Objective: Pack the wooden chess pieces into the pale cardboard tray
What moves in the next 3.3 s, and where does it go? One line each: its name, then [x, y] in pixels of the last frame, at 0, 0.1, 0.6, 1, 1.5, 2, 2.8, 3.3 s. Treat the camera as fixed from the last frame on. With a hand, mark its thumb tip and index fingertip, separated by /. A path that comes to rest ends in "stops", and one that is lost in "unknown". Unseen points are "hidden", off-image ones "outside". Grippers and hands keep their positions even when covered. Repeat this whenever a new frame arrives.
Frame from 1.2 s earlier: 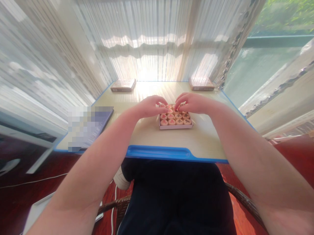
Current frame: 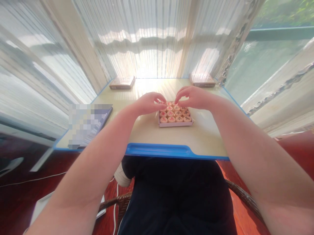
left hand: [166, 107]/[165, 104] [166, 105]/[164, 102] [161, 97]/[162, 94] [161, 98]/[161, 97] [161, 99]/[160, 98] [162, 95]/[160, 97] [88, 53]/[110, 62] [44, 69]/[73, 82]
right hand: [179, 105]/[175, 105] [179, 103]/[175, 103] [181, 96]/[178, 95] [178, 107]/[176, 108] [179, 111]/[175, 113] [179, 104]/[174, 105] [156, 61]/[157, 58] [132, 76]/[140, 75]

